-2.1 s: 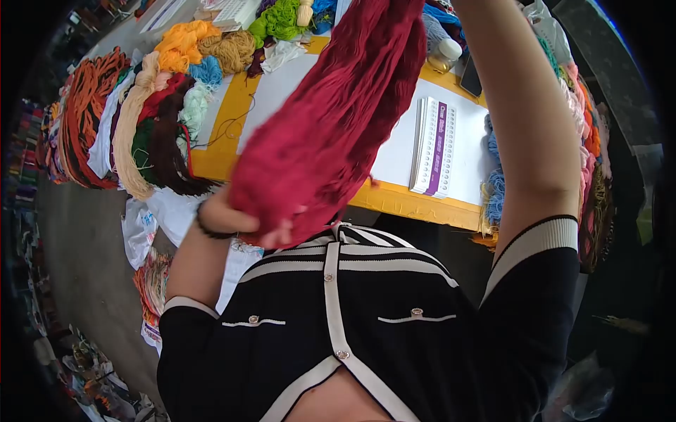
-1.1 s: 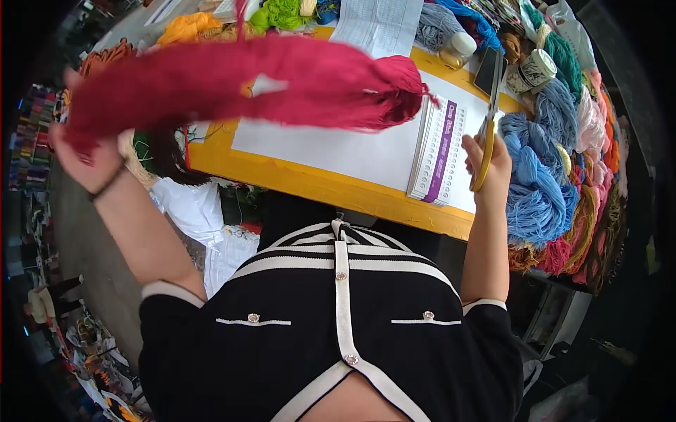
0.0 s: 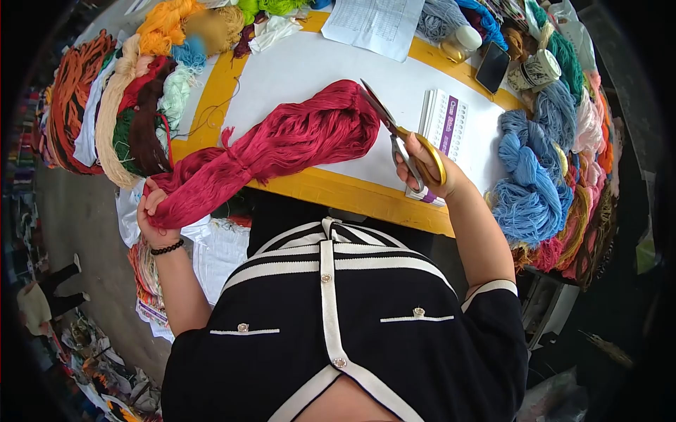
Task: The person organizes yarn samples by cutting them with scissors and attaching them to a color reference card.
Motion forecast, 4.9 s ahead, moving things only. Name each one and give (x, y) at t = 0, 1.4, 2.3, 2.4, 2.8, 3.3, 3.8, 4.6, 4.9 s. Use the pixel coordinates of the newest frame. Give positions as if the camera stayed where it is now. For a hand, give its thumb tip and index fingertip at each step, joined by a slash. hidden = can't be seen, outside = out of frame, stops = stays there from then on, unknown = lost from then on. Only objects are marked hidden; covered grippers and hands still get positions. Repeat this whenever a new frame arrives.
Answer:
crimson yarn hank: (269, 150) (244, 164) (243, 164) (231, 169) (202, 117) (264, 186) (253, 194) stops
gold-handled scissors: (399, 135) (269, 167) (272, 124) (300, 84) (396, 26) (369, 118) (267, 111) (255, 91) (274, 69)
left hand: (142, 199)/(148, 180) (157, 202)/(160, 188) (154, 204)/(157, 188) (149, 201)/(154, 183) (69, 162)/(83, 112) (152, 195)/(160, 170) (153, 195)/(161, 168) (157, 198)/(163, 174) (154, 200)/(160, 177)
right hand: (409, 131)/(402, 160) (268, 161)/(301, 182) (274, 148)/(294, 143) (304, 126)/(322, 104) (387, 57)/(400, 46) (362, 137)/(371, 143) (254, 108)/(287, 130) (250, 82)/(266, 107) (273, 72)/(285, 98)

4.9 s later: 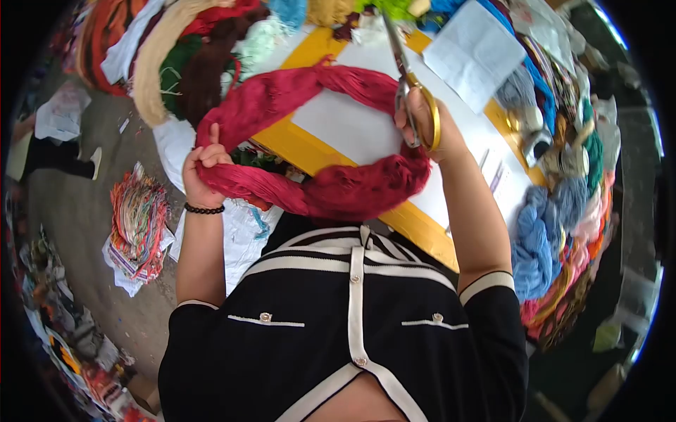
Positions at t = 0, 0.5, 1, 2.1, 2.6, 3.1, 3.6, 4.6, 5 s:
crimson yarn hank: (317, 190) (323, 189) (324, 189) (231, 222) (233, 178) (241, 208) (256, 215) (255, 222) (245, 221)
gold-handled scissors: (408, 82) (457, 210) (439, 226) (358, 207) (324, 231) (307, 212) (309, 213) (302, 228) (310, 215)
left hand: (198, 151)/(214, 127) (192, 135)/(209, 121) (198, 140)/(214, 123) (203, 192)/(243, 175) (212, 167)/(225, 176) (232, 229)/(244, 229) (246, 238)/(259, 229) (234, 248)/(251, 244) (230, 242)/(244, 241)
right hand: (412, 88)/(399, 112) (461, 214)/(448, 229) (443, 232)/(431, 249) (360, 256)/(363, 229) (345, 255)/(314, 243) (325, 236)/(299, 236) (320, 252)/(320, 246) (312, 258)/(316, 251) (309, 242)/(324, 242)

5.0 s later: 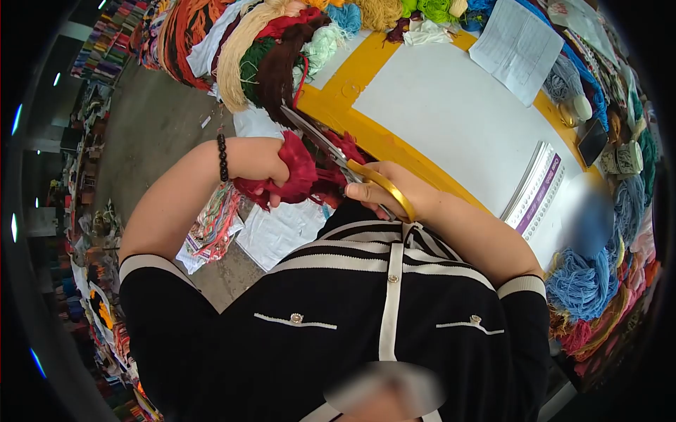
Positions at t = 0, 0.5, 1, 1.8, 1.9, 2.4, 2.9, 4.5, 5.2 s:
crimson yarn hank: (296, 171) (264, 113) (282, 159) (327, 176) (313, 174) (258, 128) (264, 115) hidden (416, 214)
gold-handled scissors: (351, 167) (342, 168) (340, 157) (413, 81) (452, 65) (432, 99) (358, 174) (563, 221) (563, 221)
left hand: (279, 184)/(293, 190) (240, 109)/(276, 111) (261, 174)/(287, 181) (323, 196)/(329, 195) (305, 195)/(313, 192) (251, 124)/(269, 114) (266, 106)/(281, 106) unknown
right hand: (345, 187)/(364, 199) (370, 152)/(349, 215) (351, 169)/(359, 202) (379, 127)/(396, 107) (411, 105)/(429, 90) (428, 128)/(450, 124) (396, 158)/(372, 216) unknown

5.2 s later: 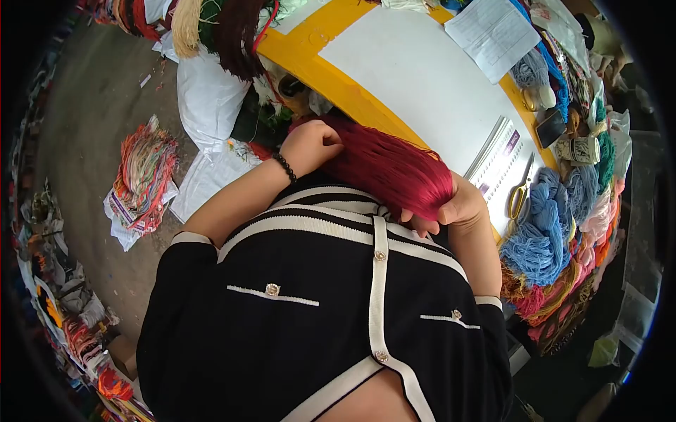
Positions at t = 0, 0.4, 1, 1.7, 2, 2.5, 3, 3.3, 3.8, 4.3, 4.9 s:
crimson yarn hank: (389, 167) (392, 155) (398, 118) (423, 114) (397, 120) (393, 125) (377, 96) (378, 105) (432, 112) (407, 115) (422, 115)
left hand: (340, 147)/(336, 145) (346, 135)/(339, 136) (261, 67)/(267, 72) (370, 139)/(369, 139) (209, 100)/(219, 91) (275, 119)/(269, 116) (239, 87)/(240, 84) (186, 131)/(182, 132) (340, 112)/(329, 115) (213, 113)/(214, 121) (278, 118)/(269, 108)
right hand: (448, 220)/(410, 210) (469, 176)/(428, 174) (479, 107)/(465, 87) (473, 102)/(444, 80) (481, 104)/(456, 84) (506, 109)/(480, 88) (523, 77)/(513, 60) (533, 81)/(524, 66) (549, 88)/(536, 75) (542, 92)/(539, 90) (542, 80)/(515, 55)

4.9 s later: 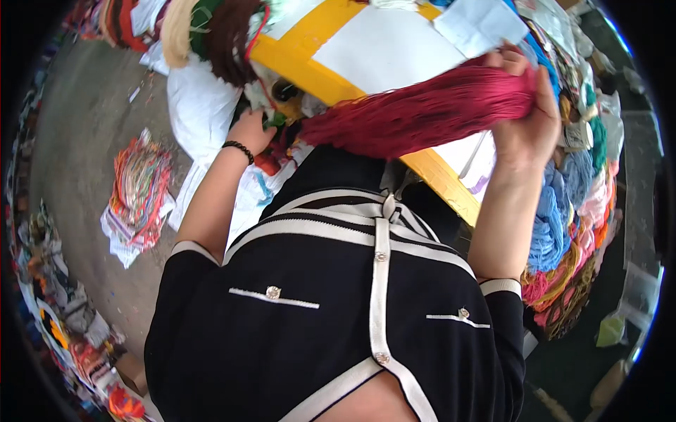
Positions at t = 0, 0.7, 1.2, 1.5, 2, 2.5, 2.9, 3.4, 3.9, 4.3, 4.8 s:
crimson yarn hank: (423, 114) (369, 112) (375, 87) (387, 96) (387, 101) (394, 97) (391, 110) (388, 140) (382, 123) (392, 155) (464, 149)
stack of white and purple thread cards: (477, 164) (477, 164) (477, 164) (477, 164) (477, 164) (477, 164) (477, 164) (477, 164) (480, 156) (458, 159) (481, 152)
light blue yarn bundle: (550, 227) (550, 227) (555, 253) (560, 258) (551, 247) stops
left hand: (274, 123)/(265, 114) outside (372, 35)/(389, 30) (398, 51)/(400, 49) (418, 88)/(416, 93) (409, 86)/(407, 94) (406, 86)/(404, 91) (385, 92)/(393, 59) (343, 74)/(358, 37) (397, 133)/(412, 137) (482, 172)/(487, 152)
right hand: (537, 74)/(511, 51) (516, 187)/(526, 181) (545, 217)/(552, 209) (552, 228)/(560, 223) (400, 264)/(400, 263) (414, 236)/(412, 236) (435, 234)/(435, 233) (500, 248)/(499, 249) (495, 129)/(507, 119) (474, 130)/(489, 117) (489, 170)/(481, 163)

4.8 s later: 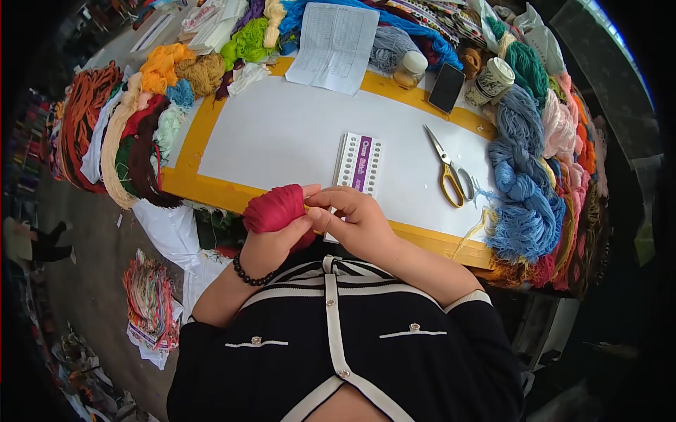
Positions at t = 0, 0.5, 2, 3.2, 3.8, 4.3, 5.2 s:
crimson yarn hank: (277, 209) (286, 208) (288, 204) (282, 204) (283, 206) (229, 221) (284, 158)
stack of white and purple thread cards: (357, 177) (357, 177) (357, 177) (357, 177) (357, 177) (357, 177) (348, 197)
thin crimson yarn strand: hidden hidden (324, 200) (317, 193) (317, 192) (402, 205) (415, 170)
left hand: (309, 218)/(315, 192) (324, 217)/(327, 191) (323, 211)/(329, 188) (318, 198)/(323, 204) (313, 196)/(321, 198) (180, 184)/(193, 167) (333, 147)/(329, 138)
right hand: (315, 212)/(311, 207) (329, 207)/(329, 209) (335, 198)/(329, 201) (331, 203)/(328, 205) (329, 204)/(324, 204) (525, 153)/(523, 160) (343, 142)/(343, 150)

